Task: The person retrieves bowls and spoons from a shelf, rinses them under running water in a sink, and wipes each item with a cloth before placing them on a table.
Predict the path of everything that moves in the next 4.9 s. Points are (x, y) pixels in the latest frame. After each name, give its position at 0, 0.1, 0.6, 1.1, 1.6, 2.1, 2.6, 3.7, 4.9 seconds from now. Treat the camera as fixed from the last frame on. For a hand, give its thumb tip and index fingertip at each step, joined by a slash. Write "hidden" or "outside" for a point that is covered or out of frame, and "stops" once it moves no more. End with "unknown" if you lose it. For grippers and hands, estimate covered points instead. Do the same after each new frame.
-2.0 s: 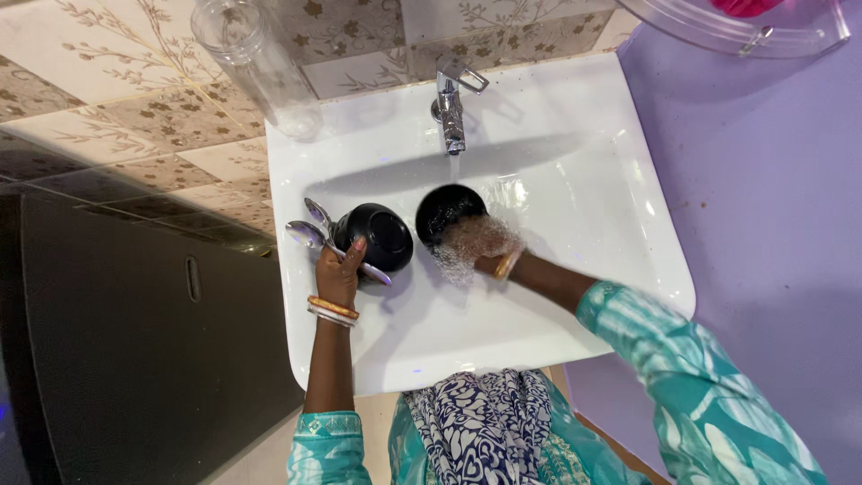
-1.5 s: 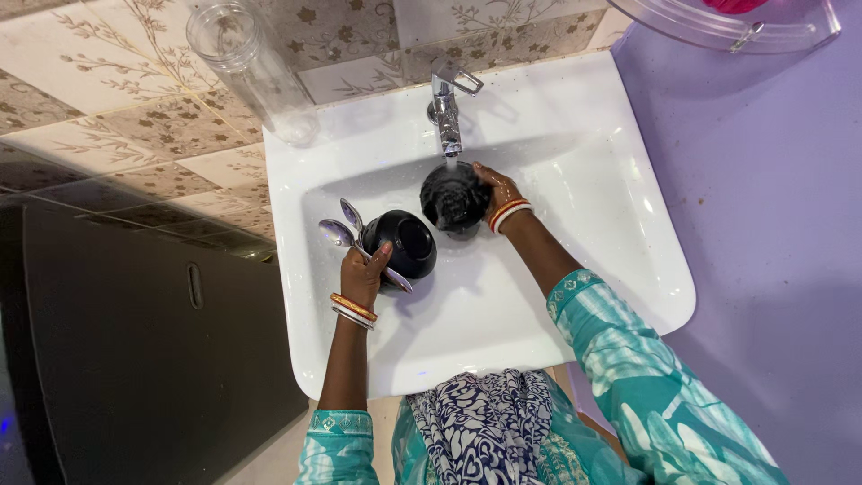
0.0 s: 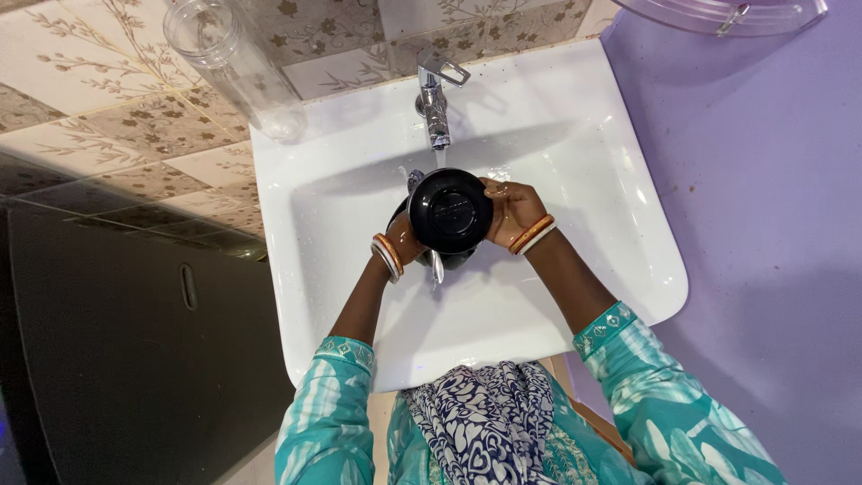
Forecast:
stack of black bowls: (428, 242) (424, 239) (396, 220) (381, 230) (367, 235) (414, 274) (410, 274) (415, 254) (402, 224)
small black bowl: (450, 210) (458, 210) (484, 197) (466, 188) (457, 207) (455, 208) (454, 186) (457, 253) (468, 144)
two steel spoons: (434, 257) (423, 222) (352, 217) (334, 226) (315, 228) (420, 272) (432, 279) (385, 246) (360, 223)
left hand: (437, 240)/(435, 224) (438, 241)/(435, 219) (345, 213)/(371, 198) (333, 224)/(353, 213) (315, 242)/(338, 228) (435, 310)/(425, 278) (427, 313)/(398, 293) (411, 253)/(412, 247) (380, 216)/(386, 223)
right hand: (491, 193)/(474, 183) (498, 193)/(476, 183) (524, 172)/(511, 176) (460, 222)/(463, 221) (489, 183)/(482, 183) (484, 188)/(470, 187) (477, 174)/(475, 150) (479, 219)/(459, 216) (465, 86)/(460, 78)

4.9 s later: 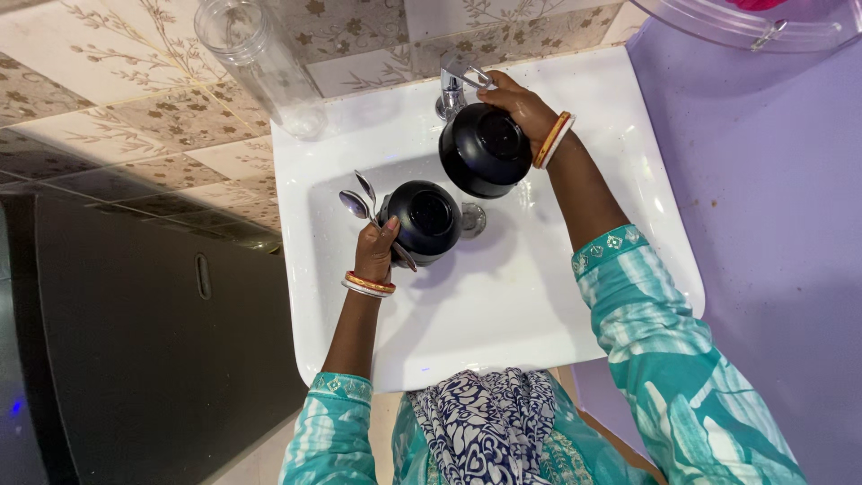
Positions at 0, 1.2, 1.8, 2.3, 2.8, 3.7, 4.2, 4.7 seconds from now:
stack of black bowls: (416, 225) (418, 233) (418, 249) (423, 262) (437, 280) outside outside outside
small black bowl: (486, 148) (485, 234) (482, 259) (487, 257) (504, 261) outside outside outside
small black bowl: (426, 217) (411, 221) (409, 238) (415, 252) (428, 271) outside outside outside
two steel spoons: (374, 222) (371, 224) (364, 234) (371, 255) (378, 280) outside outside outside
left hand: (395, 217)/(400, 224) (363, 226)/(387, 211) (358, 243)/(389, 226) (366, 264)/(397, 239) (378, 296)/(405, 263) outside outside outside
right hand: (486, 90)/(481, 81) (498, 195)/(488, 194) (493, 221)/(472, 223) (496, 216)/(476, 221) (509, 220)/(489, 228) outside outside outside

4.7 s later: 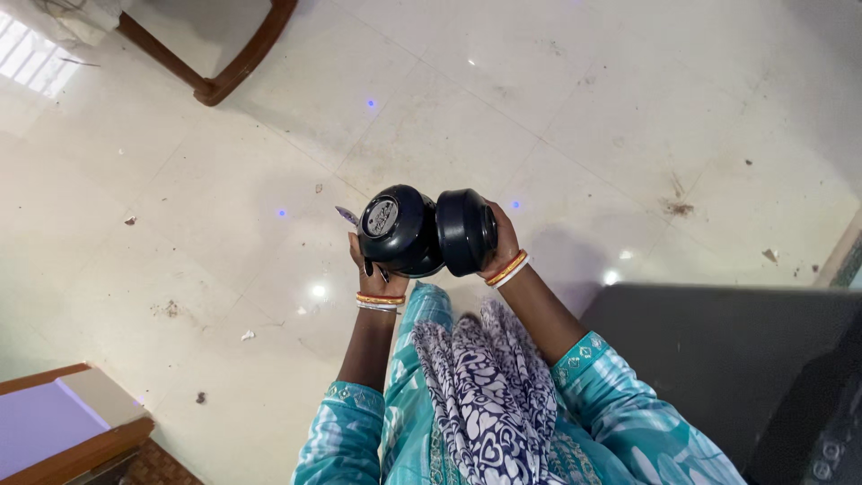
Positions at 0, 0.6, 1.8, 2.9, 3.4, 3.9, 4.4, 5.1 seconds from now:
stack of black bowls: (407, 237) outside outside outside outside outside outside outside
small black bowl: (466, 232) outside outside outside outside outside stops
small black bowl: (392, 224) outside outside outside outside outside outside outside
two steel spoons: (358, 229) outside outside outside outside outside outside outside
left hand: (348, 234)/(381, 211) outside outside outside outside outside outside outside
right hand: (481, 199)/(461, 201) outside outside outside outside outside outside outside

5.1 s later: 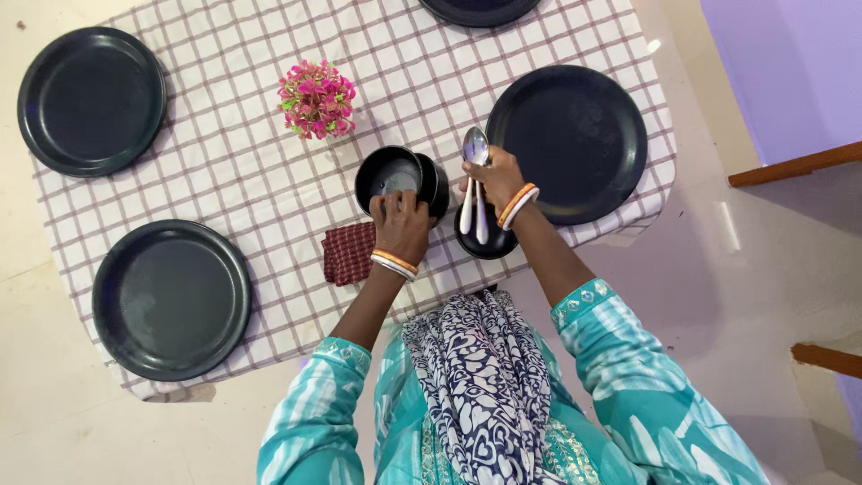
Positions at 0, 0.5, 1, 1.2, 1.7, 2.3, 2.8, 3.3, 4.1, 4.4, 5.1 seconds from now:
stack of black bowls: (392, 182) (408, 190) (416, 182) (399, 181) (301, 184) (297, 205) stops
small black bowl: (434, 189) (445, 199) (444, 206) (433, 210) (415, 200) (415, 200) (415, 200) (403, 235) hidden hidden (436, 378)
two steel spoons: (474, 179) (484, 221) (504, 233) stops
maroon checked cloth: (349, 253) (349, 253) (349, 253) (349, 253) (349, 253) (362, 245) (409, 267) (433, 281) (356, 408) (372, 401) (466, 408)
left hand: (428, 215)/(421, 214) (434, 227)/(432, 231) (438, 223)/(436, 220) (422, 223)/(419, 224) (316, 229)/(314, 227) (328, 278)/(326, 267) (376, 247)/(374, 221) (399, 260)/(395, 251) (326, 411)/(350, 392) (314, 428)/(348, 403) (377, 402)/(414, 389)
right hand: (465, 163)/(469, 163) (493, 229)/(487, 213) (449, 188)/(449, 175) (434, 185)/(433, 157) (330, 197)/(335, 179) (326, 278)/(321, 245) (420, 277)/(413, 265) (451, 260)/(438, 259) (352, 438)/(345, 411) (354, 466)/(347, 435) (457, 374)/(440, 368)

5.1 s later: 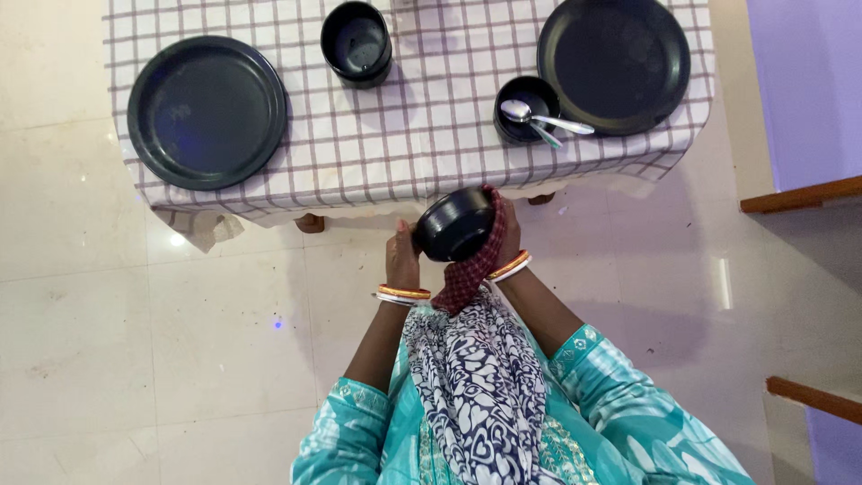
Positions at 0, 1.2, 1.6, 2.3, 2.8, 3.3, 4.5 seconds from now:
small black bowl: (454, 225) (402, 260) (421, 248) (418, 227) (416, 214) (401, 229) (396, 232)
maroon checked cloth: (475, 263) (432, 257) (451, 273) (432, 209) (441, 242) (466, 208) (426, 252)
left hand: (397, 222)/(431, 230) (362, 220)/(397, 246) (372, 215)/(395, 250) (374, 213)/(403, 214) (364, 220)/(389, 202) (357, 236)/(393, 208) (369, 245)/(394, 189)
right hand: (484, 198)/(467, 196) (418, 221)/(421, 241) (463, 199)/(441, 209) (405, 230)/(397, 193) (465, 185)/(459, 213) (507, 178)/(502, 163) (435, 292)/(400, 244)

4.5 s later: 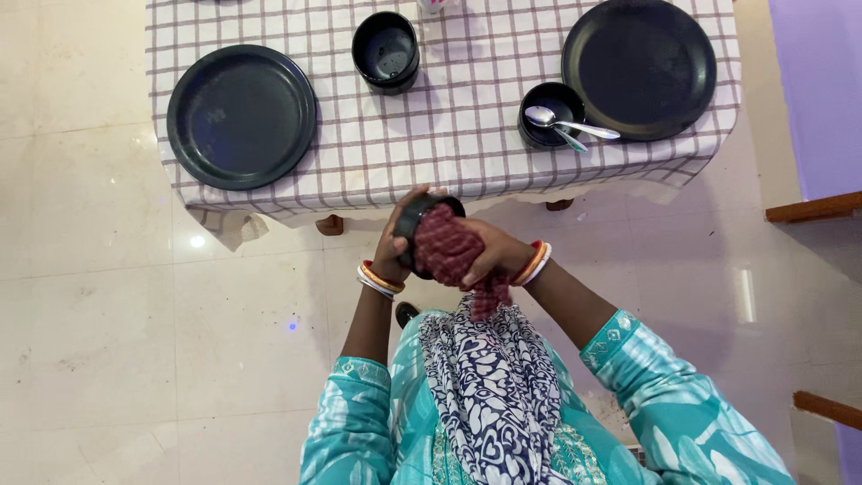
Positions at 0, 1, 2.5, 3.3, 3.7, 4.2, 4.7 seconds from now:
small black bowl: (426, 232) (436, 257) (384, 231) (355, 237) (361, 247) (392, 178) (378, 155)
maroon checked cloth: (454, 252) (445, 210) (423, 252) (379, 258) (387, 216) (408, 190) (444, 97)
left hand: (401, 243)/(424, 190) (403, 227)/(424, 216) (381, 222)/(380, 193) (327, 228)/(343, 205) (344, 209)/(369, 214) (360, 170)/(374, 161) (340, 157)/(371, 141)
right hand: (463, 291)/(428, 244) (442, 264)/(439, 257) (423, 249)/(407, 227) (384, 253)/(379, 221) (376, 267)/(366, 264) (418, 190)/(402, 175) (389, 189)/(383, 115)

